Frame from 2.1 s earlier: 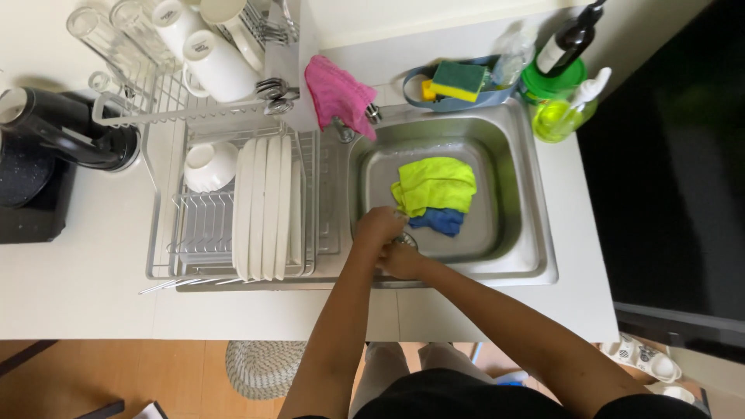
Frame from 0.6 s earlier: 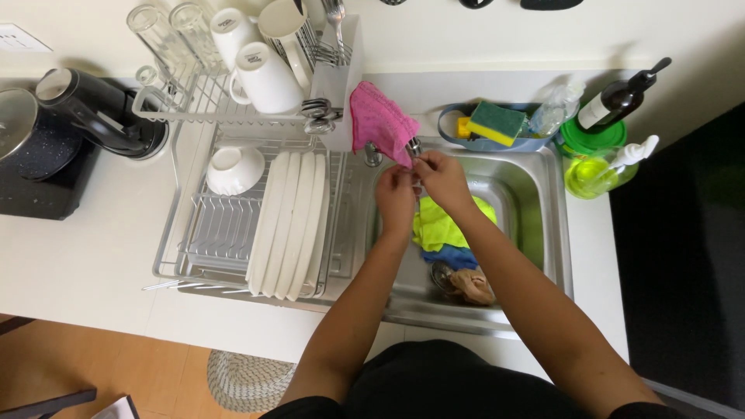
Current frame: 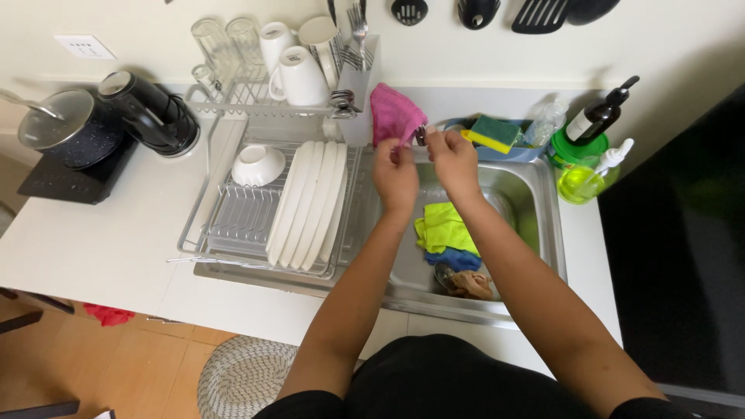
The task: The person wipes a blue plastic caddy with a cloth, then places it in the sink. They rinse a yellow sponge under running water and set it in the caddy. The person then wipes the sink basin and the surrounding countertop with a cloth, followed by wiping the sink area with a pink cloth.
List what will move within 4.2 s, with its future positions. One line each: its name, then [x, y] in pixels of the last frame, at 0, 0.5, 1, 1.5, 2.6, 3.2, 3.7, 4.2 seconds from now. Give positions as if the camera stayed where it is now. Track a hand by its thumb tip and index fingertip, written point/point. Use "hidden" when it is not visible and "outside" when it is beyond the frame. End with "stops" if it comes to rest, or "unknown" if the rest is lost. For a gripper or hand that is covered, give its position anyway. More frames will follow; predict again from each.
pink striped cloth: [397, 116] [427, 155] [447, 176] [448, 179] [441, 199] [449, 186] [451, 184] [452, 208]
left hand: [404, 147]/[400, 143] [397, 157]/[386, 147] [414, 164]/[411, 160] [414, 171]/[405, 150] [382, 181]/[382, 165] [391, 178]/[397, 163] [390, 169]/[391, 161] [405, 165]/[397, 169]
right hand: [431, 131]/[428, 142] [437, 146]/[440, 140] [474, 162]/[477, 145] [475, 170]/[492, 145] [505, 182]/[499, 178] [502, 179]/[507, 171] [514, 175]/[519, 167] [502, 174]/[508, 175]

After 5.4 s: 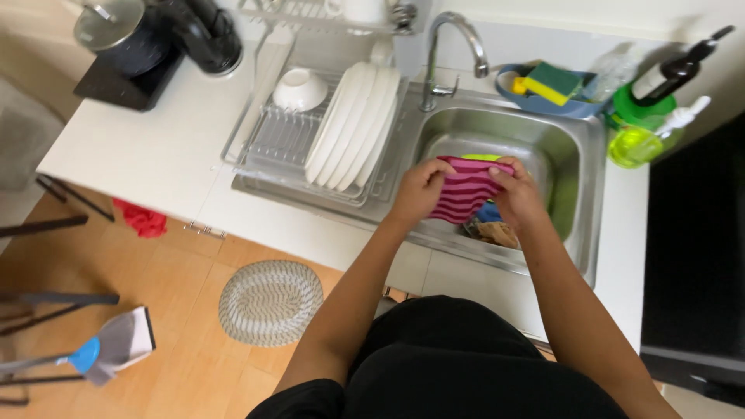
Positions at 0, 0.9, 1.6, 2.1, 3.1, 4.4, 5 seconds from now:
pink striped cloth: [466, 189] [275, 185] [273, 164] stops
neon yellow cloth: [480, 157] [480, 157] [480, 157] [480, 157] [480, 157] [480, 157] [487, 173]
left hand: [442, 175]/[451, 169] [255, 179]/[259, 162] [261, 155]/[268, 146] [259, 167]/[273, 156] [344, 236]/[354, 195] [485, 160]/[474, 123] [468, 172]/[462, 168]
right hand: [487, 172]/[488, 164] [291, 194]/[287, 186] [293, 164]/[287, 154] [288, 179]/[284, 158] [348, 242]/[356, 204] [486, 158]/[486, 120] [455, 70]/[454, 77]

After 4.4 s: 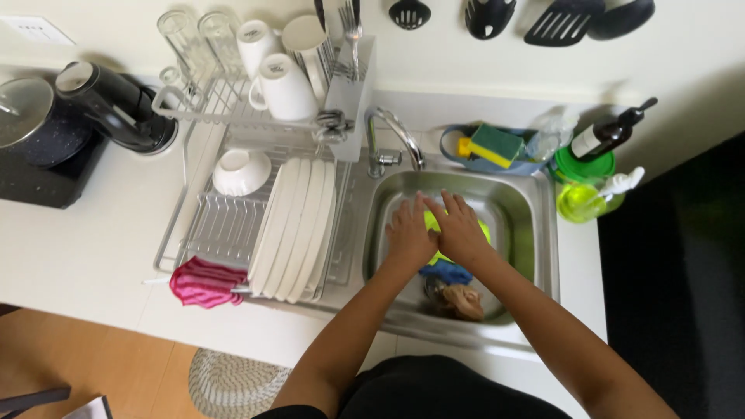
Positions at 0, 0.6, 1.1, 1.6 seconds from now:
neon yellow cloth: [448, 235] [440, 232] [437, 240] [436, 223]
left hand: [433, 236]/[416, 197] [421, 230]/[415, 226] [431, 205]/[432, 204] [428, 197]/[434, 190]
right hand: [433, 235]/[427, 198] [391, 138]/[392, 142] [414, 193]/[410, 192] [441, 210]/[441, 205]

